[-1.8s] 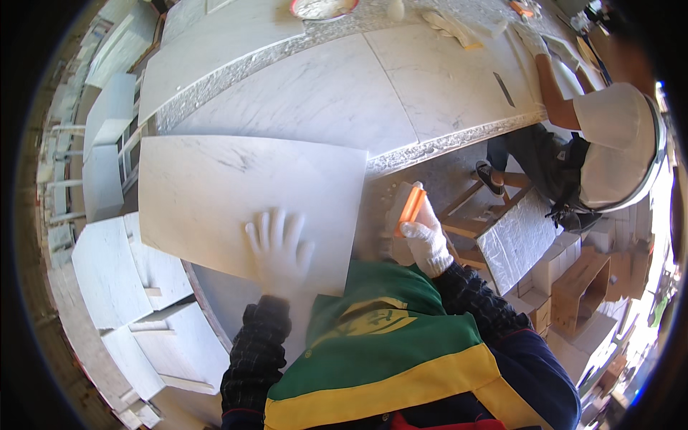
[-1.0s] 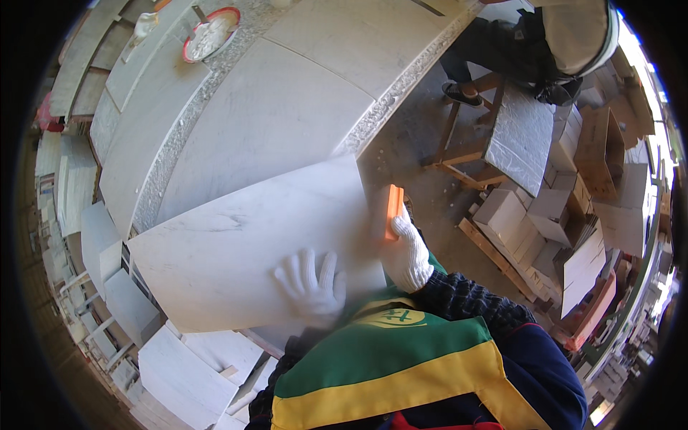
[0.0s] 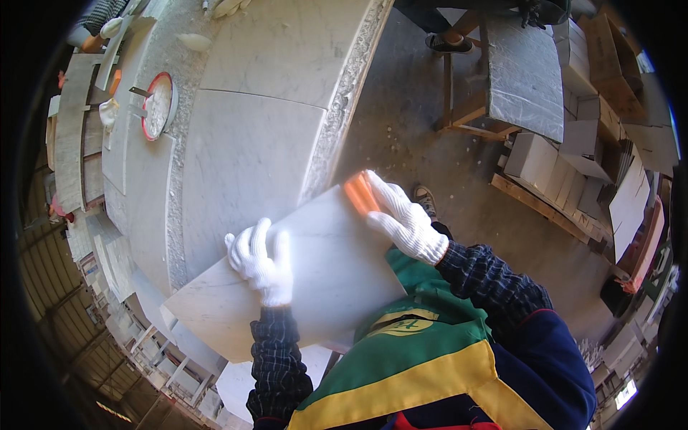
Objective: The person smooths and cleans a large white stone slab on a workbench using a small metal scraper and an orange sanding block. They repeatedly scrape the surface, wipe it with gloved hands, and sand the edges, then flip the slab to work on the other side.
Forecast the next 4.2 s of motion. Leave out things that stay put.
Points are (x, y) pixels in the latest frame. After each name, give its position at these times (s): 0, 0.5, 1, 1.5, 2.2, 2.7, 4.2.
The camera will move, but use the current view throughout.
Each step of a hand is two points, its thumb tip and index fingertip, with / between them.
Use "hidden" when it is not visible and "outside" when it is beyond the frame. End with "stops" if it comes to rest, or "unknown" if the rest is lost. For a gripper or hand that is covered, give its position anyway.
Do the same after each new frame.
orange sanding block: (363, 198) (357, 197) (377, 213) (382, 215) (368, 192) (358, 198) (374, 206)
left hand: (281, 234)/(264, 221) (281, 236)/(264, 223) (289, 239)/(272, 226) (296, 243)/(277, 229) (299, 242)/(278, 229) stops
right hand: (370, 220)/(372, 175) (365, 221)/(369, 178) (382, 231)/(387, 192) (385, 229)/(387, 200) (379, 195)/(358, 179) (377, 196)/(349, 179) (374, 234)/(379, 197)

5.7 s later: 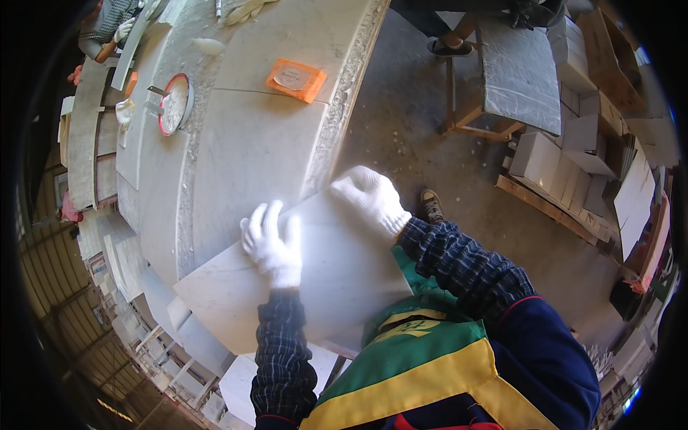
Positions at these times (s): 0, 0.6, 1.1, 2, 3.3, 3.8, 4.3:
large white marble slab: (296, 279) (295, 279) (295, 278) (299, 281) (289, 247) (288, 249) (281, 260)
left hand: (292, 220)/(275, 204) (292, 219)/(278, 203) (288, 217)/(271, 202) (260, 209)/(245, 201) (265, 341)/(273, 334) (264, 348)/(275, 342) (264, 347)/(273, 341)
right hand: (335, 189)/(341, 185) (356, 173)/(338, 178) (373, 210)/(365, 205) (382, 227)/(379, 231) (368, 174)/(367, 146) (296, 172)/(276, 142) (278, 149)/(264, 120)

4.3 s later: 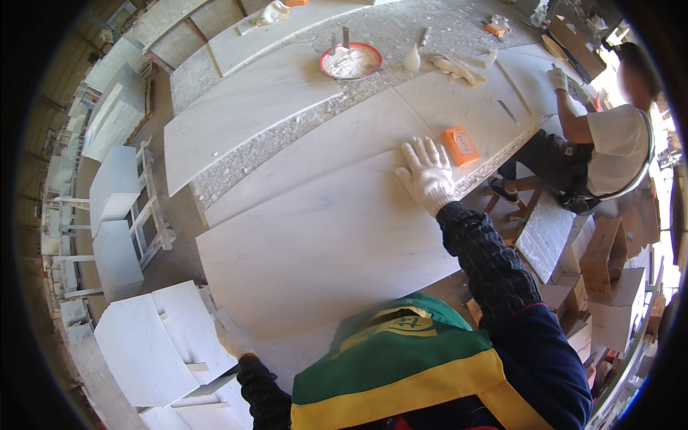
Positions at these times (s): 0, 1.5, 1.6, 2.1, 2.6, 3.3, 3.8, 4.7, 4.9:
left hand: (219, 311)/(226, 312) (220, 307)/(223, 306) (220, 306)/(224, 305) (218, 306)/(221, 302) (212, 310)/(217, 306) (217, 311)/(217, 307) (235, 332)/(243, 325) (223, 337)/(231, 331) (220, 332)/(230, 328)
right hand: (400, 170)/(408, 144) (410, 163)/(423, 145) (413, 167)/(426, 149) (442, 236)/(454, 216) (437, 236)/(445, 220) (438, 237)/(444, 222) (442, 219)/(442, 220) (446, 212)/(439, 218) (447, 212)/(440, 219)

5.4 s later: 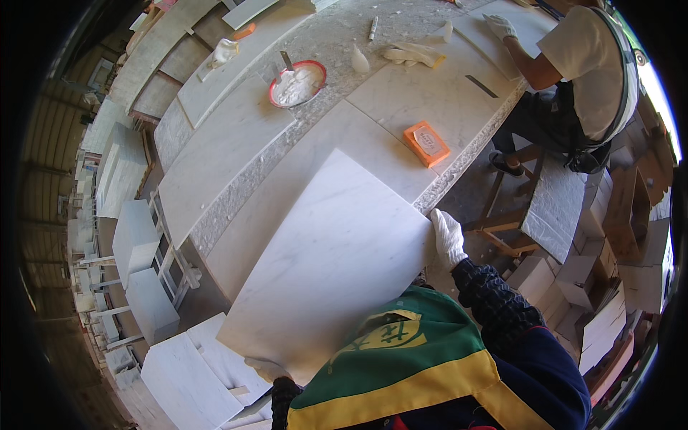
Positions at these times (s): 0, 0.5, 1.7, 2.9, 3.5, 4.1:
left hand: (244, 358)/(256, 352) (244, 358)/(256, 350) (244, 353)/(256, 342) (251, 348)/(254, 345) (245, 343)/(263, 335) (275, 371)/(280, 354)
right hand: (433, 212)/(429, 217) (446, 220)/(439, 229) (364, 187)/(357, 157) (445, 252)/(454, 229) (417, 290)/(414, 283) (398, 291)/(395, 283)

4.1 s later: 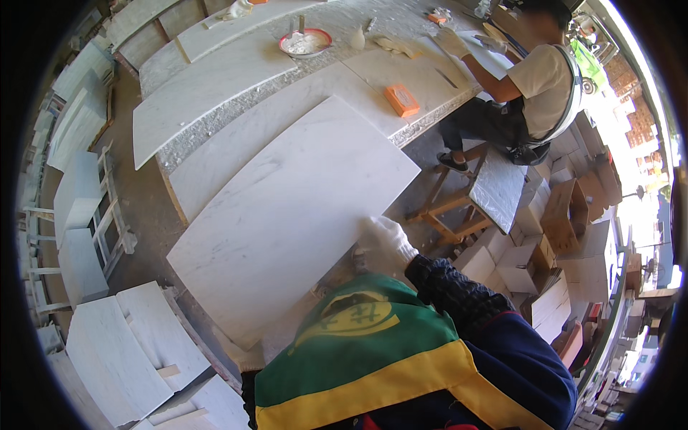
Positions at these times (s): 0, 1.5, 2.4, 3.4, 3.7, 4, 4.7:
large white marble slab: (292, 213) (275, 187) (272, 196) (250, 215) (235, 229) (239, 224) (269, 202)
left hand: (217, 331)/(224, 311) (199, 312)/(210, 296) (218, 318)/(224, 303) (229, 318)/(245, 300) (224, 316)/(245, 299) (225, 305)/(239, 289) (220, 281)/(221, 280)
right hand: (365, 225)/(358, 225) (364, 196)/(355, 173) (233, 309)/(216, 293) (222, 289)/(200, 264) (229, 289)/(205, 263) (194, 244)/(182, 222) (206, 220)/(195, 199)

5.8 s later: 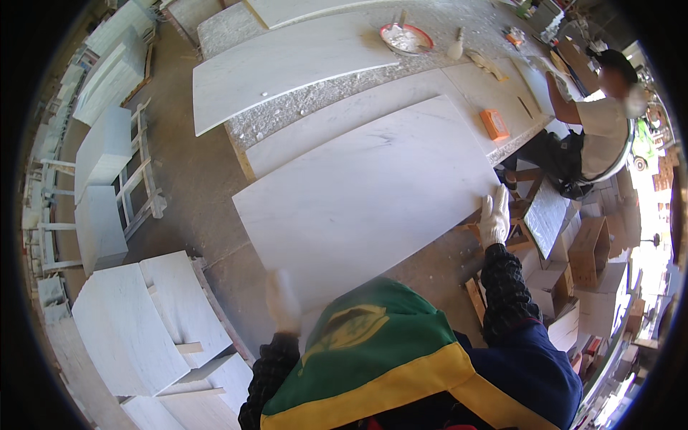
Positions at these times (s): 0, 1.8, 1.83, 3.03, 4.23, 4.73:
left hand: (279, 273)/(280, 269) (269, 255)/(262, 248) (269, 255)/(261, 248) (264, 259)/(260, 252) (217, 210)/(226, 210) (215, 204)/(233, 202)
right hand: (485, 199)/(497, 189) (420, 226)/(416, 220) (418, 229)/(416, 221) (425, 223)/(416, 222) (494, 183)/(482, 178) (490, 186)/(480, 181)

